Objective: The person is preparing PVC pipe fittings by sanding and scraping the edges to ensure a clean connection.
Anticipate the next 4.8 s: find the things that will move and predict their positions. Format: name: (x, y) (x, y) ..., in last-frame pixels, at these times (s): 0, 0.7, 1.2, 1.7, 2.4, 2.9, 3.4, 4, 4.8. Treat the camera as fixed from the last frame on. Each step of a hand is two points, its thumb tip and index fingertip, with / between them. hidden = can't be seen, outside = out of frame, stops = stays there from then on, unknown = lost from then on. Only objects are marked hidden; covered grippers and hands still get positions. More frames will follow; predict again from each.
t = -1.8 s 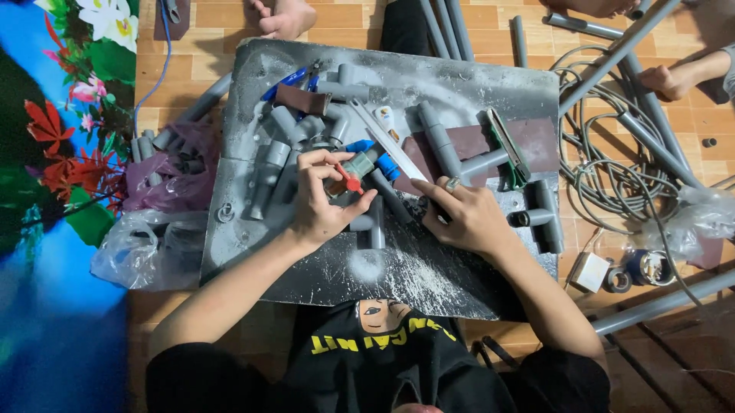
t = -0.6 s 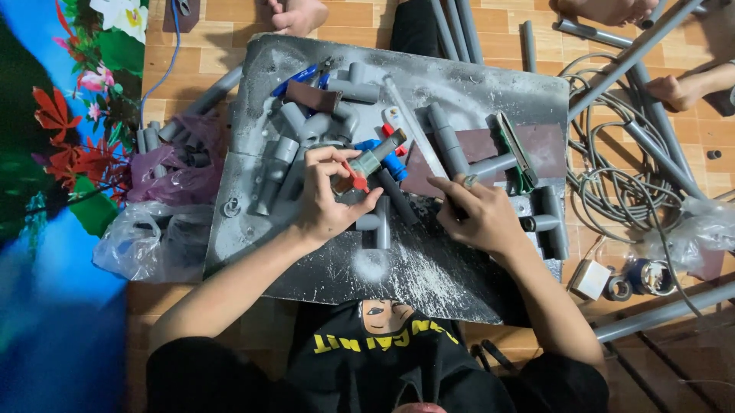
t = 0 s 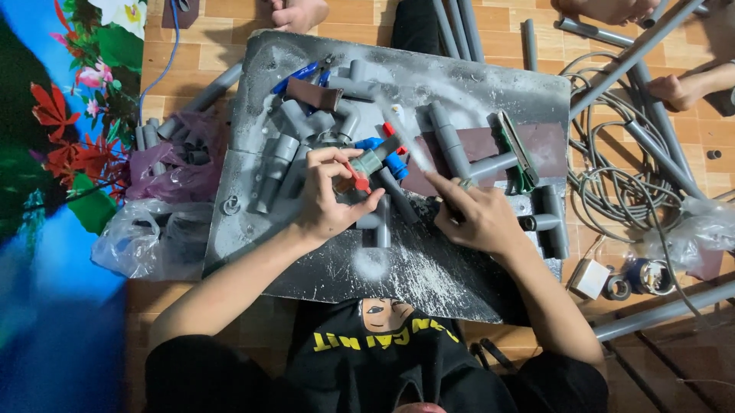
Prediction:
PVC ball valve with red handle: (366, 165) (365, 165) (366, 165) (365, 164) (353, 157) (353, 157) (365, 167) (353, 156) (355, 160)
flat metal file with black handle: (416, 155) (404, 163) (401, 165) (401, 159) (409, 156) (401, 162) stops
left hand: (382, 189)/(345, 180) (383, 189)/(346, 180) (383, 189)/(347, 180) (383, 187)/(347, 179) (374, 174)/(335, 168) (375, 177)/(338, 168) (384, 188)/(345, 179) (375, 180)/(333, 180) (374, 183)/(331, 178)

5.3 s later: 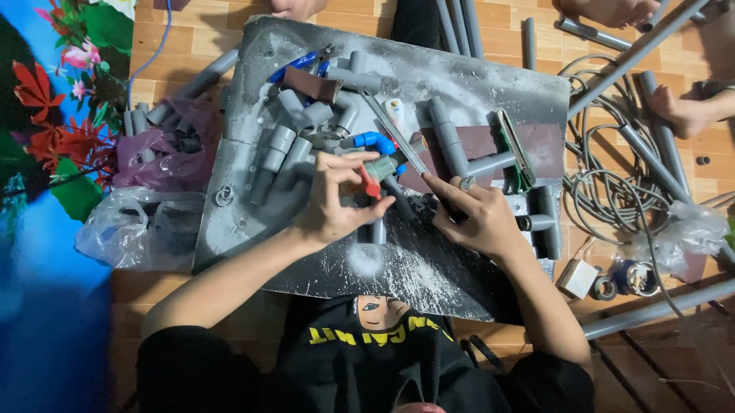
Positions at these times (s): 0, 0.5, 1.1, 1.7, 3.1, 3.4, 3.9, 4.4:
PVC ball valve with red handle: (378, 171) (385, 169) (376, 163) (349, 141) (348, 139) (356, 147) stops
flat metal file with black handle: (409, 154) (418, 149) (424, 146) (414, 153) (404, 159) stops
left hand: (393, 195)/(358, 179) (397, 188)/(374, 173) (372, 160)/(364, 148) (363, 149)/(348, 150) (354, 151)/(357, 148) (362, 158)/(363, 155) stops
right hand: (442, 206)/(425, 179) (443, 201)/(431, 174) (451, 198)/(437, 170) (447, 203)/(430, 182) (439, 206)/(424, 186) stops

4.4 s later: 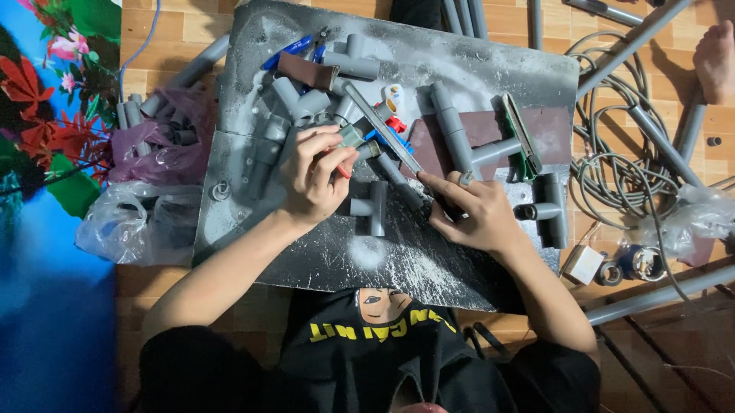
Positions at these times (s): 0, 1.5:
flat metal file with black handle: (400, 151) (405, 168)
right hand: (437, 200)/(422, 178) (455, 183)/(455, 190)

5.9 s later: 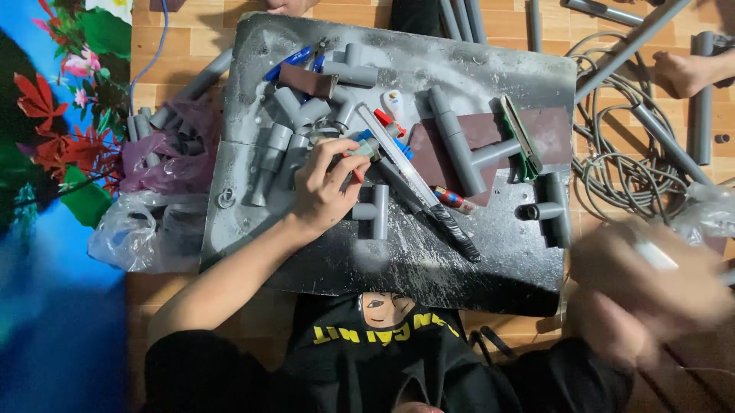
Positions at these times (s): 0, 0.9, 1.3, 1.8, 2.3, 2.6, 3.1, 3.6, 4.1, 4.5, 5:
PVC ball valve with red handle: (364, 150) (353, 152) (356, 149) (360, 159) (355, 147) (352, 144) (372, 171) (359, 156) (372, 171) (376, 175) (360, 155)
flat metal file with black handle: (413, 179) (395, 155) (402, 153) (400, 155) (402, 156) stops
left hand: (358, 161)/(363, 158) (365, 155)/(357, 169) (363, 155)/(357, 170) (371, 171)/(369, 174) (357, 159)/(357, 166) (358, 158)/(357, 165) (378, 183)/(381, 186) (363, 168)/(364, 169) (376, 181)/(378, 185) (382, 184)/(381, 191) (365, 165)/(363, 182)
right hand: (604, 311)/(630, 304) (439, 188)/(422, 174) stops

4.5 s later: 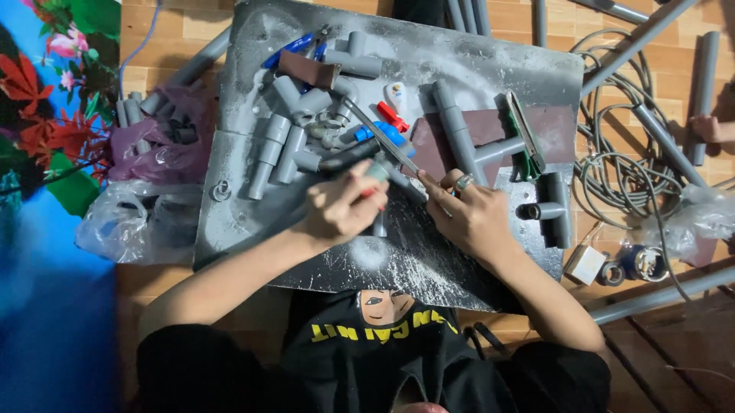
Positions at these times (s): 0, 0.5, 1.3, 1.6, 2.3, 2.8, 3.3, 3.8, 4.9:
PVC ball valve with red handle: (374, 173) (359, 153) (359, 161) (362, 165) (351, 155) (351, 155) (369, 178) (347, 159) (365, 178)
left hand: (381, 182)/(379, 190) (364, 164)/(362, 181) (362, 168)/(364, 173) (370, 174)/(365, 176) (356, 162)/(352, 174) (355, 163)/(352, 169) (374, 182)/(371, 191) (359, 166)/(354, 186) (369, 188)/(369, 191)
right hand: (440, 188)/(422, 178) (440, 191)/(424, 179) (441, 191)/(417, 173) (433, 189)/(415, 175) (436, 189)/(418, 176) (431, 190)/(416, 181) (430, 188)/(414, 180) stops

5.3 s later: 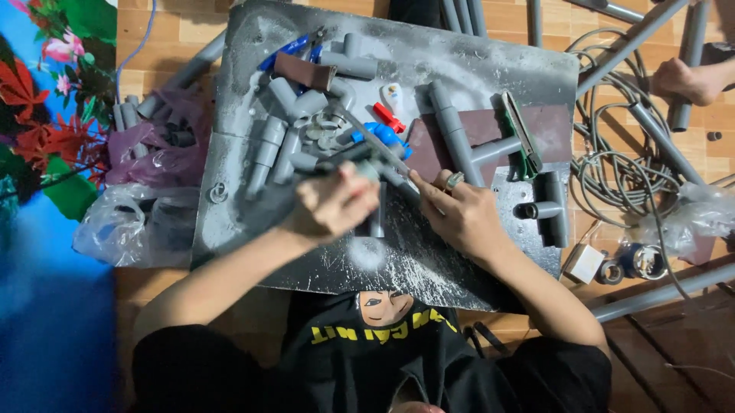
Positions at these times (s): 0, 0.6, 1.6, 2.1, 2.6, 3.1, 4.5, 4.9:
PVC ball valve with red handle: (364, 172) (350, 154) (352, 149) (349, 138) (369, 146) (369, 161) (362, 152) (349, 157)
flat metal file with black handle: (392, 158) (394, 158) (400, 155) (418, 146) (441, 147) (408, 164) (413, 167) (415, 168)
left hand: (372, 183)/(371, 187) (356, 162)/(350, 173) (357, 159)/(359, 169) (359, 145)/(357, 159) (373, 151)/(368, 152) (380, 161)/(376, 159) (371, 157)/(371, 163) (376, 178)/(375, 166)
right hand: (428, 186)/(410, 176) (430, 187)/(417, 180) (438, 188)/(421, 179) (456, 183)/(436, 168) (458, 177)/(452, 164) (433, 190)/(428, 182) (439, 199)/(433, 187) (439, 200)/(435, 191)

